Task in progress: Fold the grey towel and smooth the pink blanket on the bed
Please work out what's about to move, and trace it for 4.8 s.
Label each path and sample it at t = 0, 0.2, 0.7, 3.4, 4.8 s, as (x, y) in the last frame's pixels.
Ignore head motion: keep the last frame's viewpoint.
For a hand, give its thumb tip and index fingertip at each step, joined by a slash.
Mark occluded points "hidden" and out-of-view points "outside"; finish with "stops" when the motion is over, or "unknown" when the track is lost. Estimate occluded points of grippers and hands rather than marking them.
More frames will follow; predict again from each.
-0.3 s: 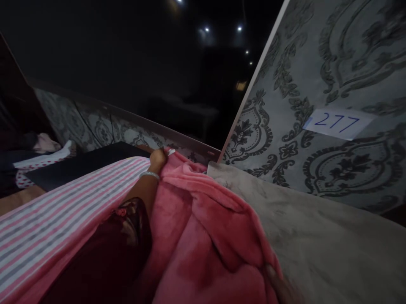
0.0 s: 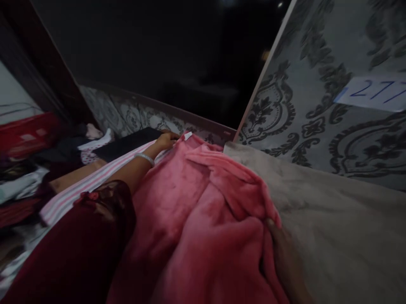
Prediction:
pink fleece blanket: (200, 220) (194, 228) (188, 229) (180, 164) (145, 190)
right hand: (267, 216)/(256, 219) (267, 220)/(257, 218) (268, 221)/(256, 216) (224, 202)/(218, 198) (226, 205)/(220, 199)

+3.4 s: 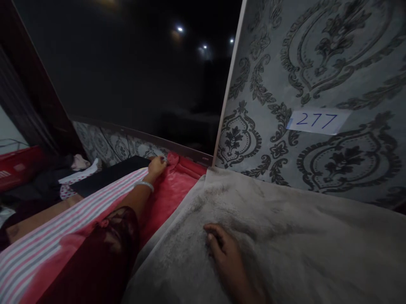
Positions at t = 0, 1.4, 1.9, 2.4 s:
pink fleece blanket: (168, 193) (128, 224) (123, 231) (119, 232)
left hand: (168, 163)/(167, 161) (104, 205)/(99, 212) (52, 258)/(12, 290) (19, 287)/(15, 279)
right hand: (208, 235)/(202, 230) (210, 239)/(205, 232) (210, 241)/(206, 232) (219, 303)/(205, 274)

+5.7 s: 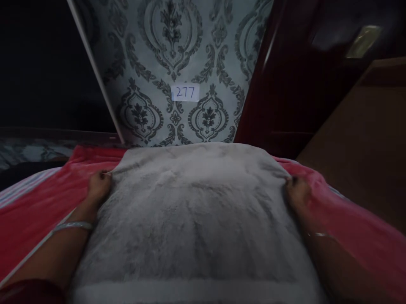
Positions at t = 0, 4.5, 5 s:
grey towel: (198, 215) (206, 202) (201, 219)
left hand: (111, 174)/(113, 172) (133, 154)/(132, 152) (155, 178)/(157, 169)

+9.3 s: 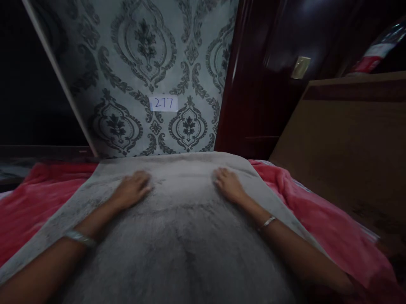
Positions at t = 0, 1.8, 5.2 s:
grey towel: (178, 221) (178, 221) (168, 235)
left hand: (147, 189)/(149, 179) (161, 230)/(161, 206) (43, 214)/(39, 215)
right hand: (216, 183)/(213, 174) (205, 221)/(200, 203) (277, 194)/(276, 191)

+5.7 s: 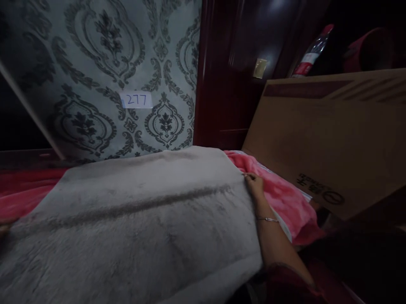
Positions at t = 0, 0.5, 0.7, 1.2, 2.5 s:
grey towel: (143, 224) (156, 220) (157, 222) (157, 228) (158, 248)
right hand: (245, 174)/(243, 174) (219, 187)/(219, 179) (222, 187)/(220, 184) (232, 184)/(229, 184) (238, 147)/(236, 147)

